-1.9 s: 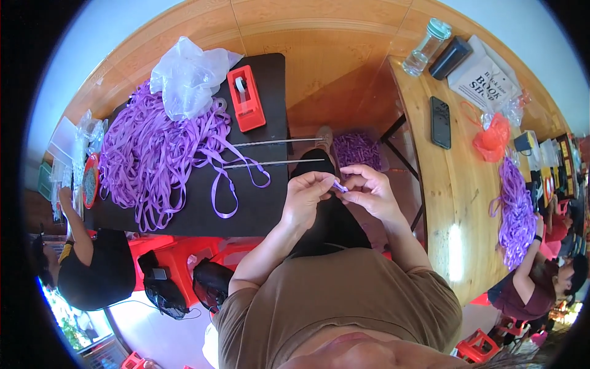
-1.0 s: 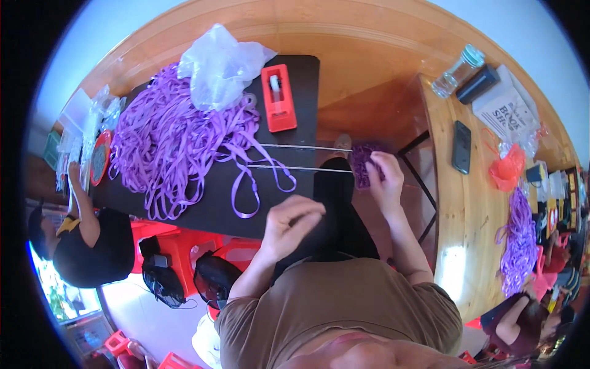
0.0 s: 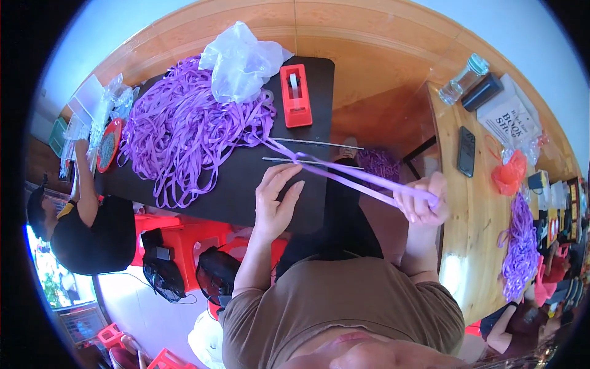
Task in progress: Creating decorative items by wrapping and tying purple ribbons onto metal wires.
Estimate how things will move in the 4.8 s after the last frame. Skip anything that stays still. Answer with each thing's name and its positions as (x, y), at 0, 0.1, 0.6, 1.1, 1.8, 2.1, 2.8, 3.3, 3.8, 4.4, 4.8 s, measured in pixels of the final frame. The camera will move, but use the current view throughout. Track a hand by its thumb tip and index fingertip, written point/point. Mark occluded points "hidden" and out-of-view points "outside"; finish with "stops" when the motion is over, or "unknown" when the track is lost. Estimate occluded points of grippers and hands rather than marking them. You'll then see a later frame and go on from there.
purple ribbon loop: (369, 183) (386, 183) (406, 203) (389, 187) (372, 200) (376, 199) (379, 196) (363, 166) (348, 159) (345, 188) (345, 196)
left hand: (299, 186)/(300, 170) (307, 186)/(307, 170) (299, 172)/(313, 160) (227, 149)/(229, 131) (362, 226)/(368, 210) (373, 208)/(377, 194) (368, 203)/(376, 206) (357, 174)/(365, 171) (346, 165)/(354, 161) (344, 211)/(349, 210) (342, 226)/(348, 226)
right hand: (437, 204)/(430, 200) (455, 205)/(450, 205) (467, 232)/(467, 227) (403, 185)/(398, 188) (387, 196)/(387, 192) (382, 197)/(380, 191) (389, 188)/(385, 185) (371, 148)/(367, 142) (351, 147)/(349, 140) (344, 203)/(342, 198) (342, 231)/(338, 233)

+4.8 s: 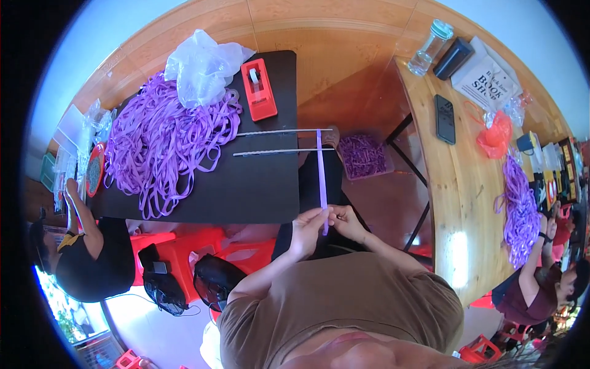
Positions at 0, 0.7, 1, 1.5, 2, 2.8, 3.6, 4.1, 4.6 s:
purple ribbon loop: (323, 182) (322, 181) (319, 182) (320, 185) (318, 186) (319, 189) (335, 182) (337, 176) (363, 179)
left hand: (324, 212)/(331, 211) (314, 225)/(322, 221) (312, 229)/(319, 220) (313, 238)/(320, 230) (310, 239)/(318, 231) (318, 240)/(318, 232) (335, 177)/(334, 175) (318, 148)/(319, 144) (348, 172)/(351, 170)
right hand: (327, 218)/(323, 220) (329, 225)/(327, 231) (326, 228)/(325, 233) (325, 220)/(327, 224) (323, 233)/(323, 238) (320, 246)/(320, 249) (350, 233)/(352, 233) (358, 223)/(359, 222) (380, 205)/(381, 204)

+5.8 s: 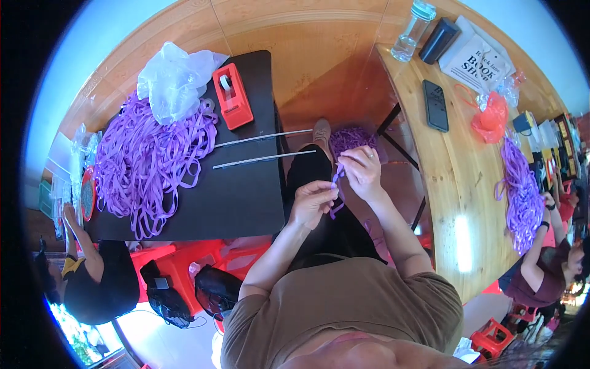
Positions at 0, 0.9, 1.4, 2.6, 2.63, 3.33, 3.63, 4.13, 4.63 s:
purple ribbon loop: (336, 184) (303, 142) (304, 149) (305, 185) (305, 187) (307, 191) (306, 192) (300, 188) (302, 189)
left hand: (333, 192)/(334, 186) (304, 157)/(300, 149) (305, 160)/(304, 154) (309, 240)/(315, 238) (308, 241)/(313, 240) (311, 251)/(313, 244) (312, 253)/(312, 247) (285, 231)/(284, 230) (297, 246)/(290, 221)
right hand: (346, 166)/(344, 160) (305, 119)/(301, 112) (302, 135)/(301, 133) (317, 230)/(316, 237) (317, 229)/(316, 236) (317, 222)/(316, 227) (312, 221)/(314, 227) (316, 222)/(321, 225) (315, 223)/(319, 224)

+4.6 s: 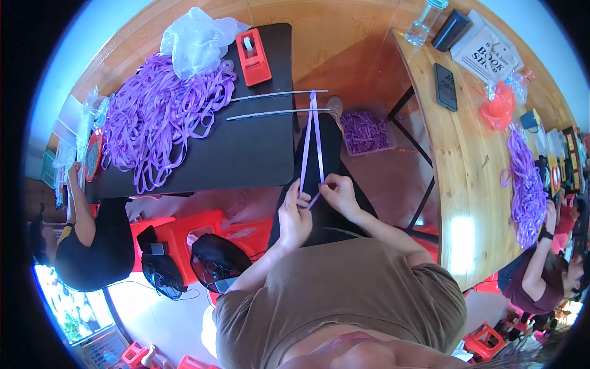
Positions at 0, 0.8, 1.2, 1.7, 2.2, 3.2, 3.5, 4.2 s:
purple ribbon loop: (312, 152) (315, 157) (317, 156) (318, 156) (323, 154) (317, 121) stops
left hand: (302, 209)/(298, 181) (316, 199)/(314, 190) (320, 195)/(319, 186) (320, 162)/(322, 158) (319, 130)/(326, 129) (313, 121)/(322, 120) stops
right hand: (322, 188)/(325, 191) (317, 223)/(317, 221) (320, 222)/(319, 220) (321, 221)/(320, 219) (329, 217)/(330, 217) (354, 123)/(350, 116) (321, 94)/(313, 92) (319, 102)/(318, 103)

